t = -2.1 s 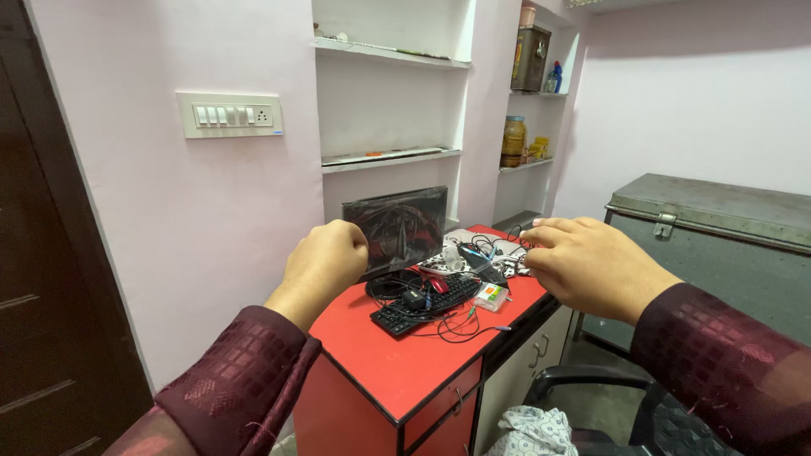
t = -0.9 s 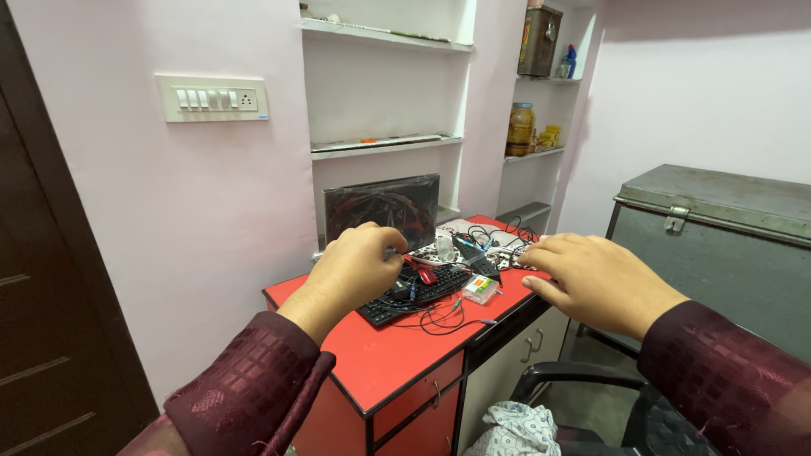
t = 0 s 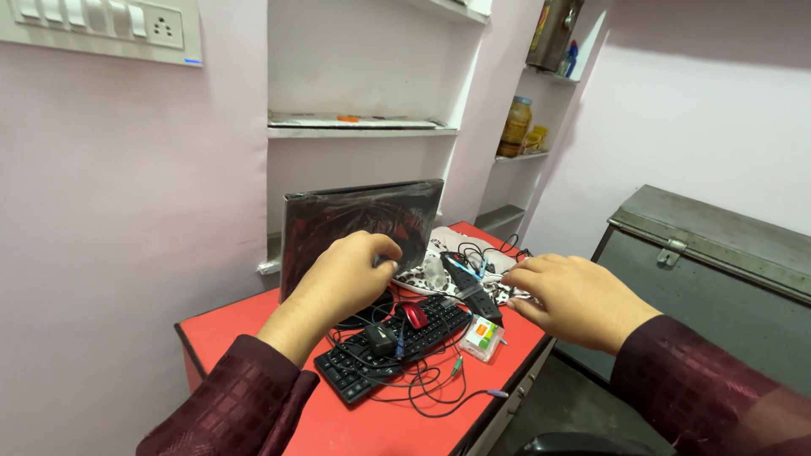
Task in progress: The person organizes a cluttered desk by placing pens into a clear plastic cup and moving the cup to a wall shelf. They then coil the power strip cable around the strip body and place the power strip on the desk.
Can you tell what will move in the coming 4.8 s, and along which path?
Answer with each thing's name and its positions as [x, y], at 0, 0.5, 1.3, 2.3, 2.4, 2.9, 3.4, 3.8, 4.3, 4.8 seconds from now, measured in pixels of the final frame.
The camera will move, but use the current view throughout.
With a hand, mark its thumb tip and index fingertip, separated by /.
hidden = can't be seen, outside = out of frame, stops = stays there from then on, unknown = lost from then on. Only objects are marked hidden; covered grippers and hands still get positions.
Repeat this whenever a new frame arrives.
clear plastic box with orange and green label: [482, 338] [482, 338] [482, 338] [482, 338] [482, 338] [475, 335] [478, 336] [488, 339] [483, 325] [467, 318]
left hand: [391, 266]/[394, 256] [404, 234]/[404, 228] [433, 257]/[430, 254] [428, 305]/[420, 297] [430, 318]/[419, 301] [412, 331]/[408, 311] [405, 332]/[402, 315] [408, 322]/[396, 309] [438, 306]/[437, 298] [472, 308]/[453, 306]
right hand: [516, 304]/[505, 279] [507, 247]/[502, 229] [521, 261]/[514, 254] [490, 309]/[488, 302] [487, 321]/[482, 308] [475, 347]/[477, 321] [477, 354]/[480, 329] [488, 354]/[491, 325] [488, 320]/[491, 309] [473, 327]/[477, 300]

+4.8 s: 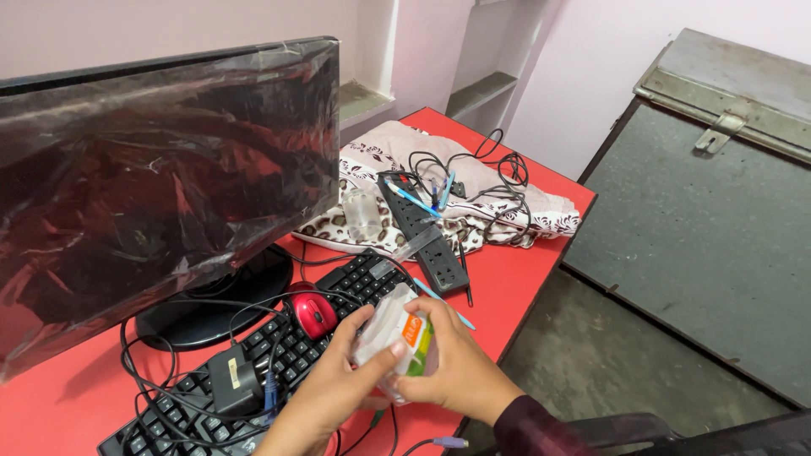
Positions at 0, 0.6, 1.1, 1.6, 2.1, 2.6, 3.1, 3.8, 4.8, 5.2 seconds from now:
clear plastic box with orange and green label: [397, 339] [245, 314] [237, 324] [178, 355] stops
blue and white pen: [413, 200] [413, 200] [413, 200] [413, 200] [413, 200] [413, 200] [413, 200] [416, 177] [412, 193] [426, 194]
left hand: [397, 343]/[371, 316] [230, 317]/[208, 303] [200, 320]/[172, 319] [289, 269]/[291, 255] [345, 249]/[350, 239] [375, 241]/[376, 236] [356, 244]/[355, 234] [359, 203]/[360, 200] [360, 213]/[360, 209] [381, 234]/[382, 227]
right hand: [398, 386]/[413, 310] [388, 360]/[380, 333] [404, 340]/[395, 330] [444, 334]/[437, 327] [475, 305]/[470, 299] [475, 249]/[466, 243] [447, 215]/[430, 195] [431, 170]/[423, 171] [426, 198]/[425, 190] [444, 204]/[443, 202]

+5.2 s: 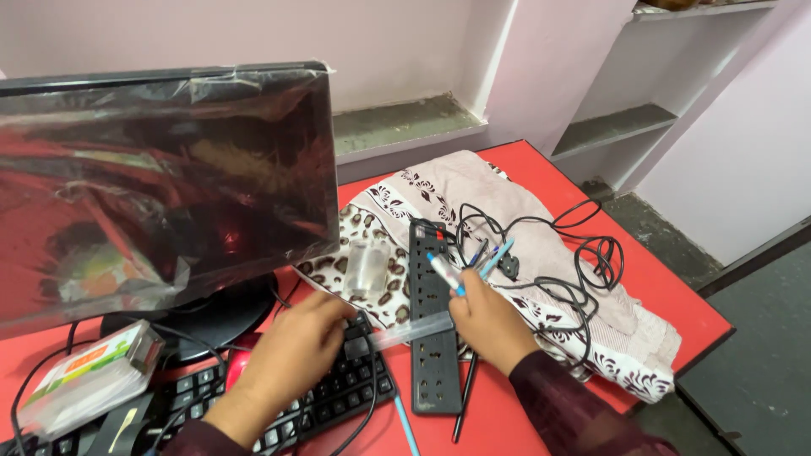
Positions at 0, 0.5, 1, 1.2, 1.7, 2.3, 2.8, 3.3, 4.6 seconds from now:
clear plastic cup: [366, 270] [366, 270] [366, 270] [366, 270] [366, 270] [366, 270] [366, 270] [377, 259] [506, 365]
blue and white pen: [446, 274] [462, 390] [497, 429] [505, 432] [518, 428] [524, 402] [493, 368] [510, 349] [595, 399]
light blue pen: [405, 426] [410, 444] [411, 422] [412, 444] [490, 435] [524, 420] [486, 365] [501, 348] [593, 419]
black pencil: [465, 396] [465, 396] [465, 396] [465, 396] [465, 396] [465, 396] [465, 396] [465, 396] [588, 436]
left hand: [340, 325]/[351, 313] [406, 447]/[397, 442] [418, 445]/[403, 452] outside [495, 450]/[476, 455] [403, 336]/[399, 333] [377, 292]/[377, 287] [390, 282]/[372, 240] [502, 396]/[491, 361]
right hand: [459, 300]/[463, 293] [455, 413]/[455, 411] [489, 453]/[487, 448] [497, 453]/[492, 448] [509, 405]/[492, 404] [500, 379]/[512, 391] [471, 374]/[478, 380] [490, 355]/[488, 368] [564, 390]/[570, 407]

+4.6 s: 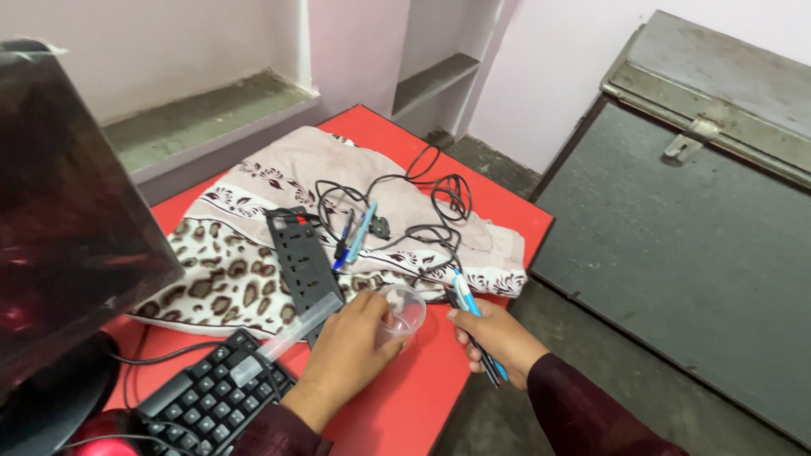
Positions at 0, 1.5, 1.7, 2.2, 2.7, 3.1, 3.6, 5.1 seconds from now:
clear plastic cup: [398, 315] [395, 336] [395, 336] [398, 341] [398, 341] [398, 341] [402, 341] [397, 332]
blue and white pen: [474, 310] hidden hidden [403, 350] [417, 343] stops
light blue pen: [479, 327] hidden hidden hidden [415, 334] stops
black pencil: [478, 342] hidden hidden hidden [412, 326] stops
clear plastic ruler: [289, 337] [289, 337] [289, 337] [289, 337] [299, 322] [314, 299] [395, 288] [397, 336]
left hand: [402, 344]/[383, 318] [403, 361]/[388, 303] [404, 362]/[389, 304] [375, 338]/[356, 297] [271, 332]/[270, 314] [297, 313]/[293, 315] [391, 298]/[386, 287] [323, 231]/[325, 226]
right hand: [450, 314]/[459, 326] [425, 342]/[431, 330] [426, 343]/[429, 328] [392, 324]/[401, 299] [444, 294]/[430, 300] [412, 340]/[413, 306] [409, 355]/[415, 305] [419, 280]/[416, 260]

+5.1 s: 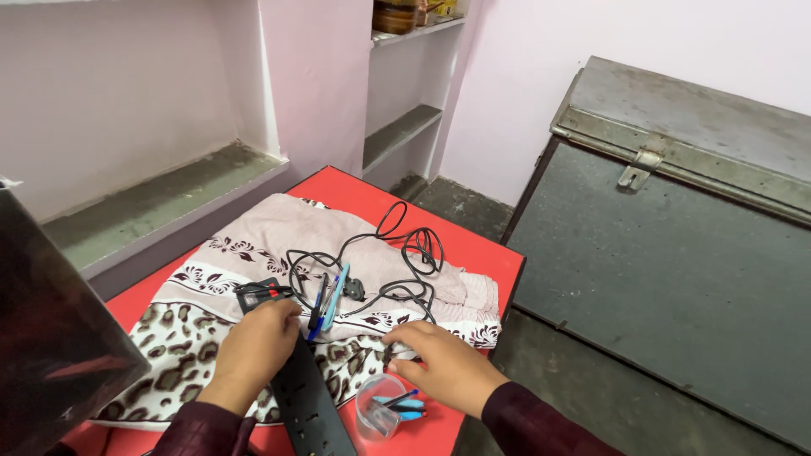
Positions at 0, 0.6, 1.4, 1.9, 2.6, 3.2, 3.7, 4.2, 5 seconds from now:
black pen: [317, 304] [319, 302] [331, 309] [365, 361] [384, 387] [381, 402] [376, 398] [370, 381] [390, 404]
clear pen with blue cap: [322, 313] [326, 303] [329, 305] [343, 365] [319, 389] [344, 400] [359, 399] [363, 421] [374, 434]
left hand: [293, 319]/[295, 313] [332, 334]/[326, 322] [309, 336]/[312, 314] [319, 400]/[337, 370] [302, 413]/[307, 396] [337, 401]/[331, 373] [353, 406]/[354, 383] [363, 400]/[363, 381] [324, 350]/[328, 331]
right hand: [392, 368]/[389, 343] [407, 357]/[403, 347] [405, 373]/[401, 367] [403, 339]/[395, 347] [405, 377]/[402, 362] [395, 396]/[391, 387] [387, 387]/[385, 374] [380, 378]/[380, 373] [438, 384]/[398, 363]

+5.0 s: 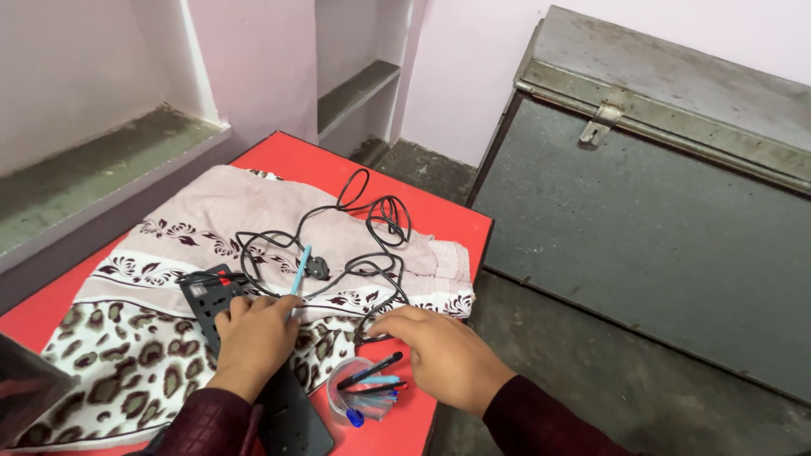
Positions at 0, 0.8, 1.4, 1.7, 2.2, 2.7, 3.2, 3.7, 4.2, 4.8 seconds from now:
clear pen with blue cap: [348, 407] [348, 407] [348, 407] [348, 407] [348, 407] [348, 407] [348, 407] [356, 415] [359, 416] [359, 426]
pale blue pen: [299, 275] [280, 262] [309, 295] [343, 343] [349, 366] [351, 375] [354, 379] [331, 390] [343, 393] [342, 403]
left hand: [293, 323]/[296, 303] [265, 271]/[266, 253] [296, 273]/[277, 274] [338, 324]/[322, 316] [349, 351]/[335, 340] [348, 365]/[338, 353] [353, 370]/[343, 352] [352, 400]/[309, 348] [377, 444]/[315, 334] [365, 434]/[313, 361]
right hand: [420, 352]/[375, 335] [412, 344]/[381, 335] [403, 356]/[380, 345] [407, 370]/[381, 361] [408, 378]/[386, 369] [409, 383]/[389, 372] [411, 390]/[390, 374] [432, 396]/[405, 354] [429, 412]/[406, 358] [419, 415]/[395, 364]

